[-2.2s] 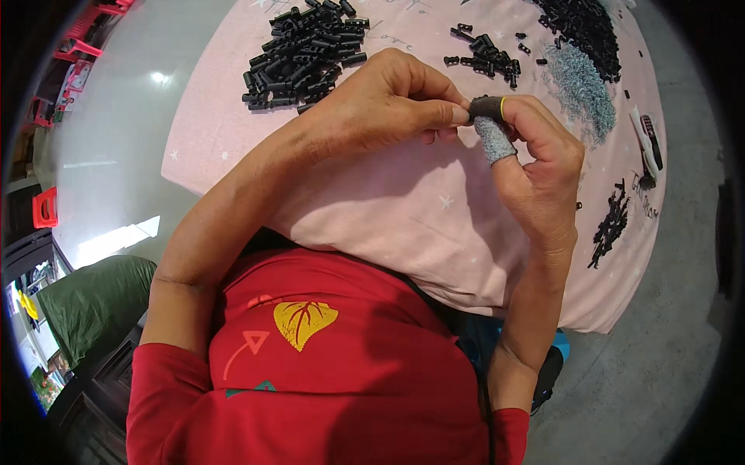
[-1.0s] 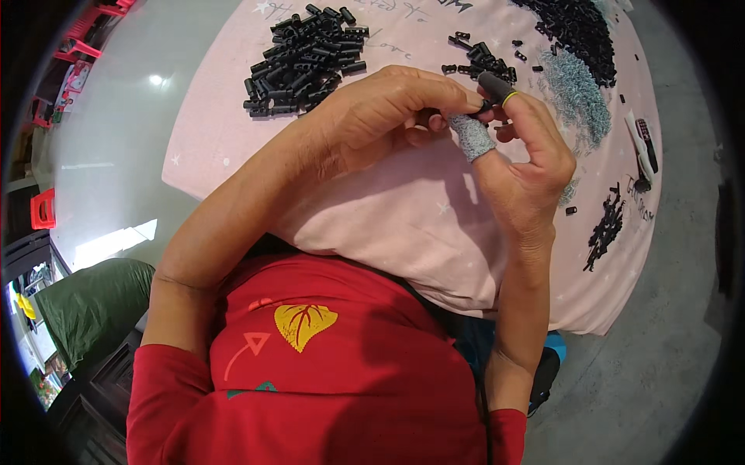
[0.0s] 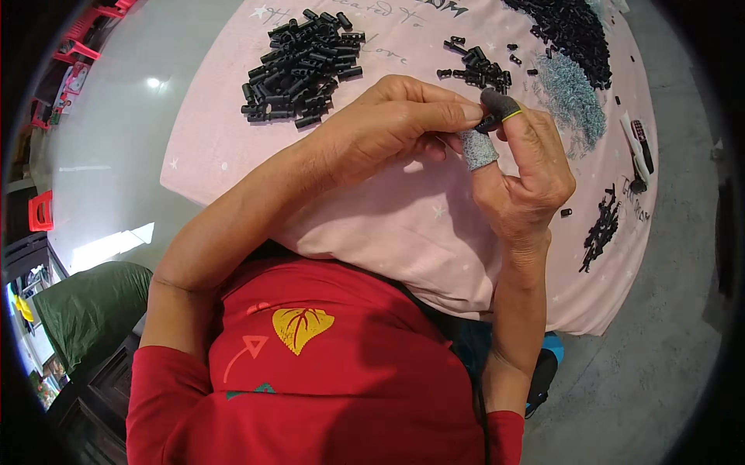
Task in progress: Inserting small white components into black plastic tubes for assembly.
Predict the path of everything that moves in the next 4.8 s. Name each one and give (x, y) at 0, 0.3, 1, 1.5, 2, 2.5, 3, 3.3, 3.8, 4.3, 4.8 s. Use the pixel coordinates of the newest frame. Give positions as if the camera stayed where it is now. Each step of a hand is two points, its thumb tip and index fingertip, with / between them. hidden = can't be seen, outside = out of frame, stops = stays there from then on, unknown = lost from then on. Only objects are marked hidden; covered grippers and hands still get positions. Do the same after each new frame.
black plastic tube: (485, 123) (484, 127) (424, 86) hidden hidden hidden hidden hidden hidden hidden hidden
small pile of black plastic pieces: (480, 67) (480, 67) (480, 67) (480, 67) (480, 67) (480, 67) (480, 67) (490, 74) (497, 102) (487, 101) (491, 93)
left hand: (471, 113)/(481, 127) (475, 119)/(479, 134) (408, 96)/(412, 93) (305, 85)/(308, 63) (301, 115)/(250, 42) (308, 219)/(351, 183) (403, 239)/(422, 156) (489, 116)/(494, 43) (482, 141)/(500, 109) (442, 156)/(471, 113) (423, 141)/(445, 108)
right hand: (488, 137)/(494, 97) (484, 134)/(489, 98) (479, 133)/(486, 107) (476, 137)/(475, 119) (493, 145)/(490, 125) (540, 154)/(538, 133) (552, 179)/(551, 172) (552, 199)/(548, 186) (543, 178)/(544, 172) (532, 157)/(523, 139) (530, 160)/(525, 141)

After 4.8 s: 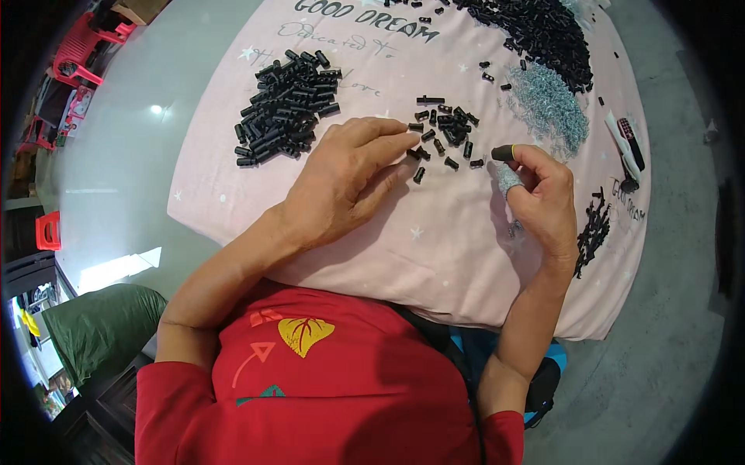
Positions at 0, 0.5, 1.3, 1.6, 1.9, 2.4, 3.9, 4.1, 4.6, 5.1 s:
black plastic tube: hidden hidden hidden hidden (474, 144) (444, 162) (436, 169) (417, 151) (413, 158) (421, 170)
left hand: (399, 170)/(416, 136) (436, 173)/(440, 167) (456, 137)/(461, 129) (458, 144)/(471, 140) (455, 147)/(463, 139) (430, 177)/(435, 165) (425, 181)/(432, 169) (409, 163)/(421, 146) (406, 168)/(418, 158) (412, 182)/(428, 169)
right hand: (508, 175)/(501, 157) (494, 179)/(486, 157) (502, 146)/(503, 137) (500, 146)/(501, 136) (496, 147)/(496, 139) (459, 170)/(460, 157) (455, 176)/(453, 157) (453, 172)/(456, 155) (441, 182)/(439, 165) (441, 181)/(436, 161)

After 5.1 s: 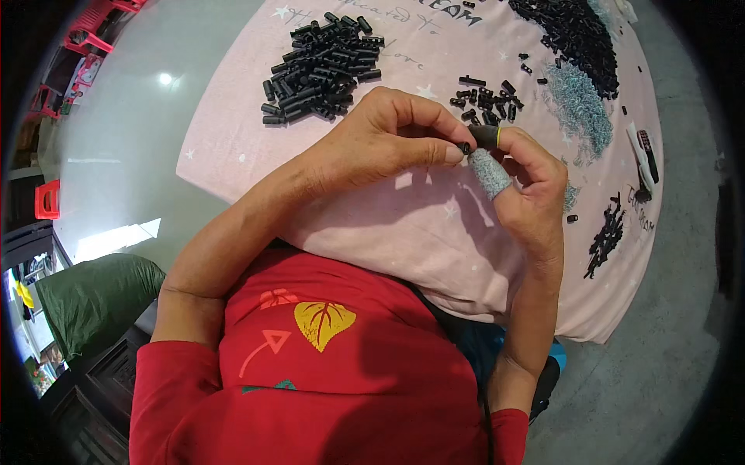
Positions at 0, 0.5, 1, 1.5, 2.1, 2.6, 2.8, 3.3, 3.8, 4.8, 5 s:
black plastic tube: (463, 148) (463, 144) (467, 149) (468, 151) (465, 155) (473, 143) (471, 144) (473, 144) (474, 132) (474, 146) (475, 143)
left hand: (453, 158)/(469, 148) (456, 153)/(467, 144) (460, 158)/(471, 145) (459, 160)/(468, 149) (457, 160)/(464, 154) (462, 146)/(470, 143) (461, 144)/(467, 142) (461, 145)/(467, 143) (461, 132)/(467, 133) (463, 135)/(474, 146) (460, 132)/(472, 147)
right hand: (479, 163)/(478, 141) (491, 157)/(490, 137) (495, 157)/(498, 135) (489, 161)/(487, 140) (488, 166)/(479, 145) (488, 152)/(484, 128) (485, 154)/(482, 128) (483, 151)/(479, 124) (468, 150)/(474, 107) (473, 153)/(483, 127) (474, 152)/(480, 126)

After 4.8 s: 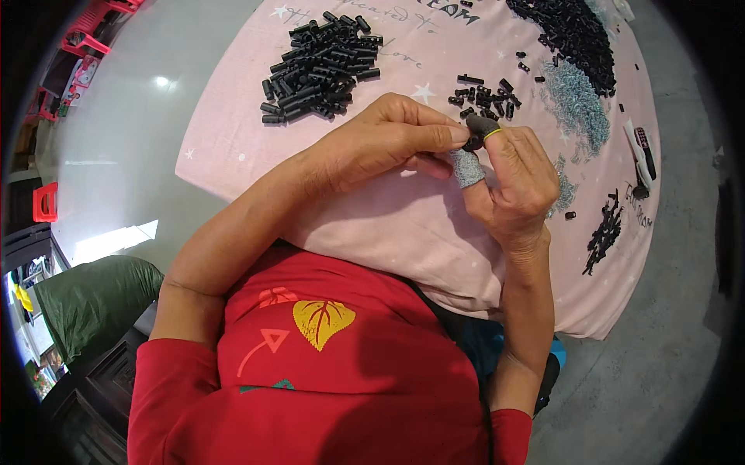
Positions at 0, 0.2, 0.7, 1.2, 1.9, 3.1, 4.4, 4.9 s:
black plastic tube: (473, 143) (473, 140) (416, 92) hidden hidden hidden hidden hidden
left hand: (461, 132)/(472, 143) (458, 129)/(470, 144) (400, 100)/(401, 95) (321, 64)/(325, 40) (430, 148)/(467, 120) (512, 122)/(513, 101) (486, 142)/(496, 127) (484, 146)/(490, 145)
right hand: (471, 151)/(481, 124) (472, 149)/(478, 124) (501, 139)/(503, 116) (499, 148)/(501, 132) (506, 155)/(506, 141) (562, 156)/(563, 131) (535, 170)/(540, 156) (503, 155)/(504, 132)

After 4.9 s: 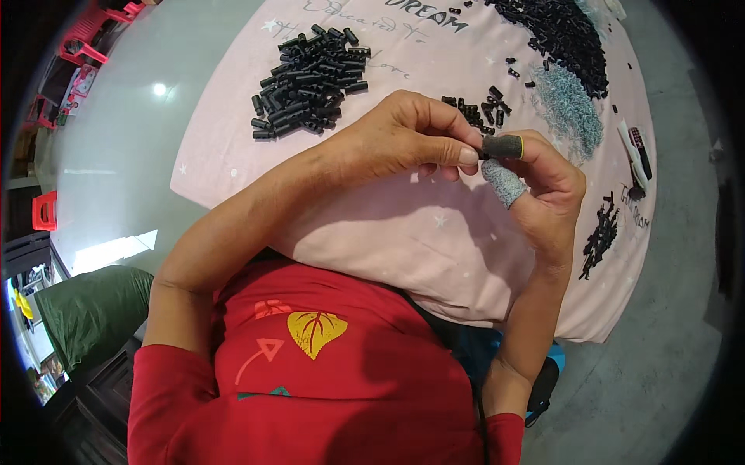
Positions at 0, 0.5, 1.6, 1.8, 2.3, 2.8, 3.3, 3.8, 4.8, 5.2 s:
black plastic tube: (481, 155) (475, 140) (482, 137) (477, 129) (477, 133) (479, 139) (473, 118) (473, 131) (479, 144) (480, 149)
left hand: (472, 157)/(479, 156) (470, 145)/(475, 148) (477, 139)/(485, 142) (474, 133)/(482, 135) (470, 136)/(481, 137) (473, 141)/(481, 143) (464, 122)/(473, 121) (467, 134)/(475, 132) (472, 150)/(482, 144) (471, 154)/(479, 148)
right hand: (493, 166)/(492, 142) (553, 162)/(553, 147) (495, 151)/(492, 135) (485, 141)/(486, 127) (501, 142)/(506, 122) (498, 149)/(500, 132) (486, 162)/(487, 147) (493, 150)/(491, 136) (501, 156)/(502, 137) (504, 163)/(500, 142)

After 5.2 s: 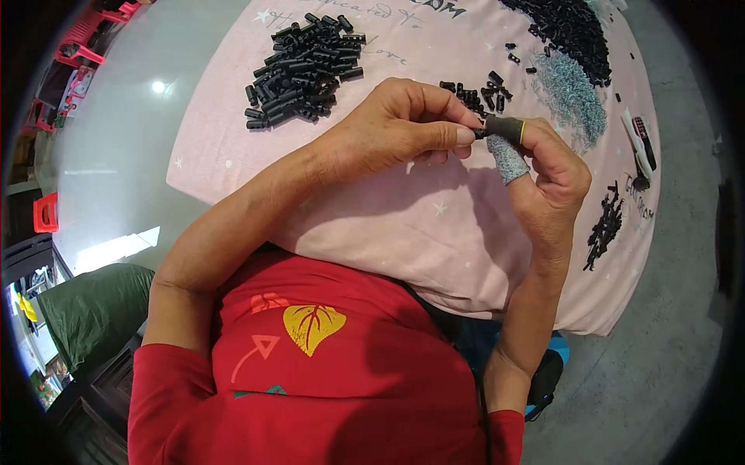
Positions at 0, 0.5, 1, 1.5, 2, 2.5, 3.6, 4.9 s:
black plastic tube: (480, 134) (474, 138) (482, 129) (481, 124) (479, 122) (483, 125) (491, 147) (457, 140)
left hand: (470, 138)/(479, 132) (469, 142)/(472, 140) (470, 131)/(477, 129) (467, 123)/(475, 124) (471, 114)/(477, 130) (472, 111)/(479, 128) (476, 143)/(485, 155) (433, 147)/(437, 144)
right hand: (505, 148)/(500, 126) (502, 155)/(493, 130) (498, 138)/(495, 118) (471, 141)/(486, 107) (473, 138)/(482, 108) (474, 139)/(484, 109) (481, 149)/(491, 114) (463, 157)/(458, 118)

